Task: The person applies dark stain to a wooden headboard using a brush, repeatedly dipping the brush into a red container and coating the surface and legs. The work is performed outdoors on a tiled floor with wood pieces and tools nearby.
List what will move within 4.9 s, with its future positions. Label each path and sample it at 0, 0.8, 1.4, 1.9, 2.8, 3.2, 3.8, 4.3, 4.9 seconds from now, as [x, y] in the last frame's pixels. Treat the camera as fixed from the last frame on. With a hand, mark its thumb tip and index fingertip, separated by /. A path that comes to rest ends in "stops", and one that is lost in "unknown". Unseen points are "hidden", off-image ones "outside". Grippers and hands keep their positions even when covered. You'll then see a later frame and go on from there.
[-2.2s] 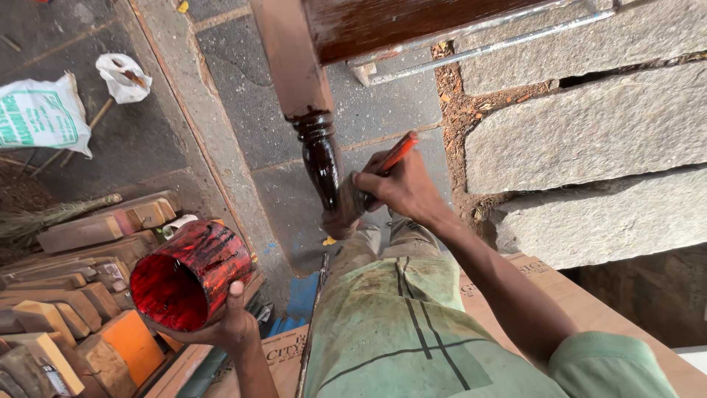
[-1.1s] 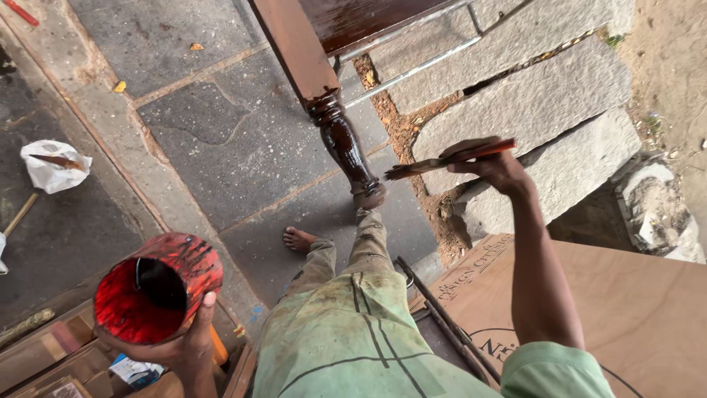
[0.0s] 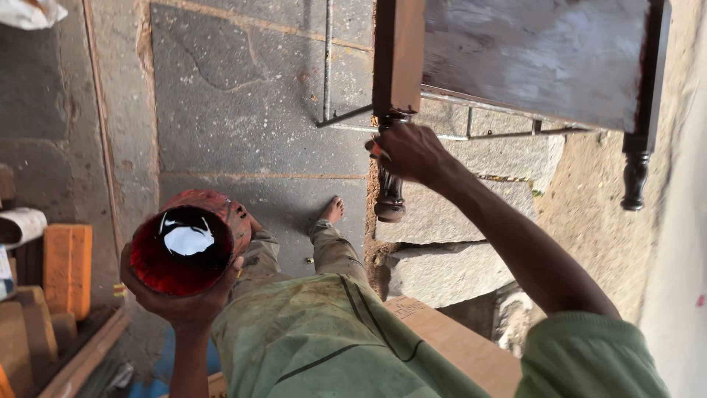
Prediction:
red stain container: [189, 243] [160, 259] [175, 254] [161, 264] [165, 269] [166, 277] [169, 269] [172, 268] [179, 260]
red-handled paintbrush: [379, 153] [372, 168] [387, 171] [351, 178] [358, 173] [341, 153] [355, 166] [341, 129] [450, 132]
left hand: [238, 262]/[137, 241] [213, 271]/[101, 259] [226, 268]/[120, 250] [215, 277]/[101, 264] [219, 282]/[105, 271] [219, 285]/[108, 278] [224, 281]/[114, 271] [222, 281]/[117, 269] [226, 274]/[126, 254]
right hand: [379, 152]/[378, 151] [376, 180]/[373, 171] [383, 183]/[387, 173] [357, 170]/[354, 166] [357, 180]/[353, 167] [358, 161]/[354, 153] [372, 166]/[375, 169] [341, 137]/[341, 139] [444, 134]/[444, 126]

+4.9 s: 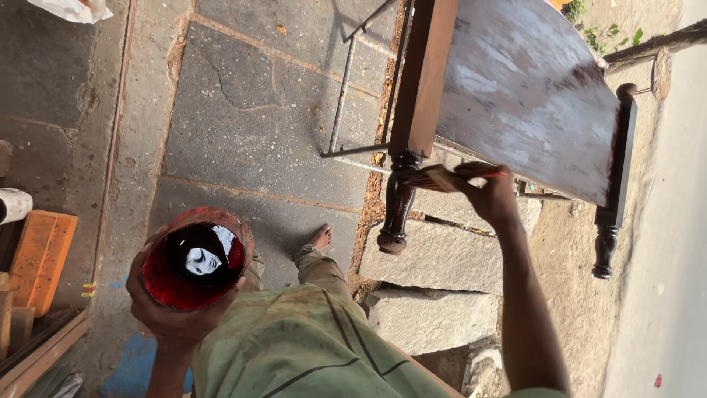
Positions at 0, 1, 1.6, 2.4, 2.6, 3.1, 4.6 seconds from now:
red stain container: [197, 258] [320, 225] [329, 230] [363, 217] [352, 212] [329, 201] [335, 202]
red-handled paintbrush: [455, 177] [452, 260] [414, 256] [412, 264] [420, 270] [403, 281] [396, 272]
left hand: [236, 279]/[149, 244] [341, 261]/[287, 206] [349, 267]/[299, 234] [373, 254]/[351, 220] [362, 253]/[335, 211] [330, 242]/[311, 188] [334, 246]/[322, 183]
right hand: [450, 178]/[450, 171] [448, 268]/[445, 254] [418, 267]/[415, 255] [414, 277]/[415, 267] [418, 280]/[419, 269] [410, 294]/[413, 286] [396, 276]/[396, 270]

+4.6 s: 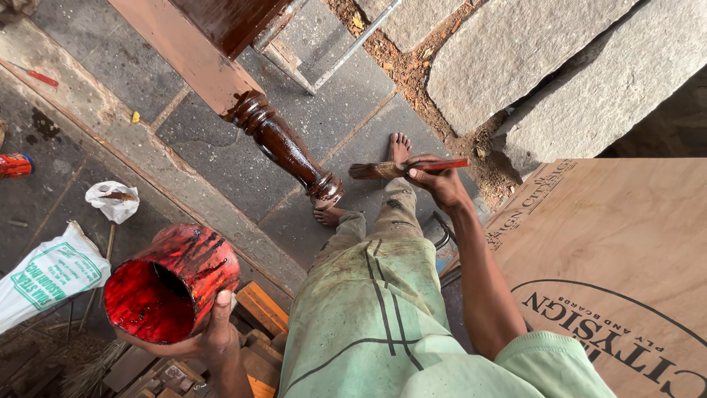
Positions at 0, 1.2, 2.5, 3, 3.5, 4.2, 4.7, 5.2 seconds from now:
red stain container: [170, 284] [236, 392] outside outside outside outside outside [244, 397]
red-handled paintbrush: [407, 168] [285, 224] [306, 227] [381, 160] [330, 199] [278, 231] [306, 190] [262, 185]
left hand: [223, 296]/[119, 310] [269, 375]/outside [350, 397]/outside [350, 384]/outside [350, 378]/outside [346, 379]/outside [317, 371]/outside [266, 372]/outside
right hand: [407, 175]/[408, 164] [292, 221]/[287, 217] [311, 230]/[306, 226] [385, 165]/[385, 164] [335, 203]/[336, 200] [287, 232]/[285, 229] [308, 200]/[317, 182] [259, 192]/[260, 182]

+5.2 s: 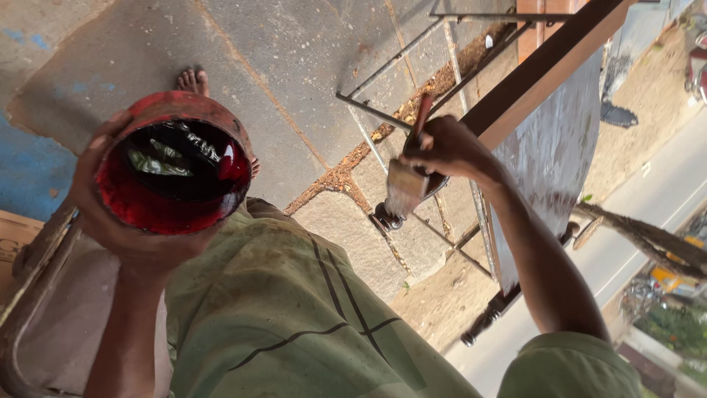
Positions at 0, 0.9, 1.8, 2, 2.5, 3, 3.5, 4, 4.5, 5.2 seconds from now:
red stain container: [173, 164] [242, 1] [372, 67] [414, 98] [438, 115] [437, 144] [494, 127] [528, 141] [505, 118] [486, 133]
red-handled paintbrush: [410, 161] [342, 183] [422, 237] [445, 285] [498, 206] [492, 207] [401, 216] [403, 204] [381, 250] [384, 204]
left hand: [235, 197]/[99, 148] [285, 80]/outside [360, 124]/[380, 3] [392, 152]/[429, 44] [413, 174]/[441, 85] [423, 191]/[441, 113] [473, 186]/[500, 108] [495, 194]/[539, 121] [474, 174]/[518, 105] [459, 192]/[484, 116]
right hand: [405, 158]/[409, 157] [347, 174]/[356, 179] [416, 240]/[425, 228] [454, 292]/[454, 290] [492, 213]/[500, 205] [487, 213]/[492, 205] [404, 232]/[396, 221] [412, 211]/[398, 199] [384, 258]/[378, 247] [391, 201]/[384, 201]

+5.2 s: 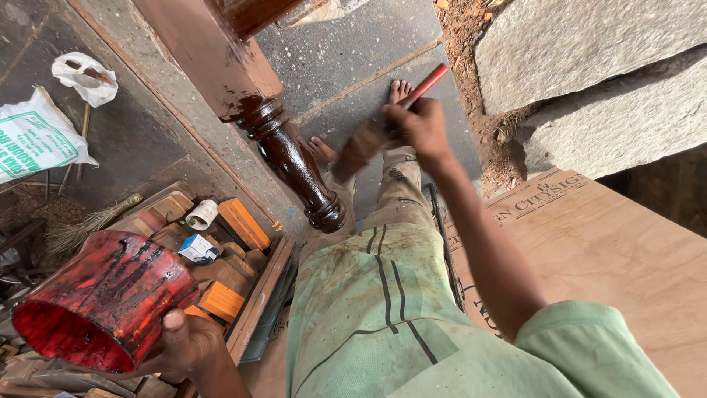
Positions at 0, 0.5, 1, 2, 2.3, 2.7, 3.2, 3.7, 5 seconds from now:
red stain container: [105, 301] [98, 285] [97, 278] [124, 256] [53, 191] outside outside outside outside
red-handled paintbrush: [387, 125] [360, 131] [414, 205] [106, 375] [16, 259] [130, 99] outside [149, 18] [239, 164]
left hand: [171, 308]/[85, 326] [166, 296]/[57, 322] [152, 287]/[48, 309] [163, 274]/[68, 238] [108, 204]/outside [39, 95]/outside outside outside outside
right hand: [388, 111]/[388, 117] [358, 127]/[365, 127] [427, 193]/[423, 196] [111, 377]/[98, 369] [14, 249]/outside [135, 117]/[156, 99] outside [137, 15]/[153, 15] [235, 167]/[242, 150]

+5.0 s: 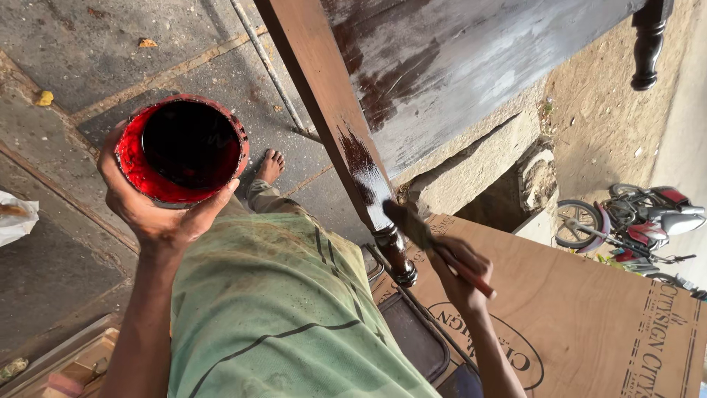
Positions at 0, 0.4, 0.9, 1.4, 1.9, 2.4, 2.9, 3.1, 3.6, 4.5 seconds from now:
red stain container: [181, 150] [166, 158] [156, 148] [145, 148] [109, 160] [90, 131] [94, 115] [89, 119] [85, 103] [15, 15]
red-handled paintbrush: [436, 248] [442, 249] [423, 214] [426, 240] [394, 125] [402, 190] [417, 224] [396, 205] [391, 206] [409, 184]
left hand: [228, 180]/[125, 128] [220, 183]/[107, 136] [212, 184]/[95, 139] [203, 182]/[87, 136] [180, 186]/[36, 151] [160, 166]/[7, 121] [166, 158]/[18, 100] [158, 158]/[3, 99] [154, 144]/[2, 75] [99, 82]/outside
right hand: [432, 250]/[435, 240] [438, 250]/[441, 240] [426, 233]/[429, 224] [426, 244]/[428, 232] [385, 129]/[383, 125] [405, 200]/[407, 194] [420, 232]/[420, 219] [395, 211]/[395, 202] [383, 209]/[385, 199] [415, 190]/[414, 181]

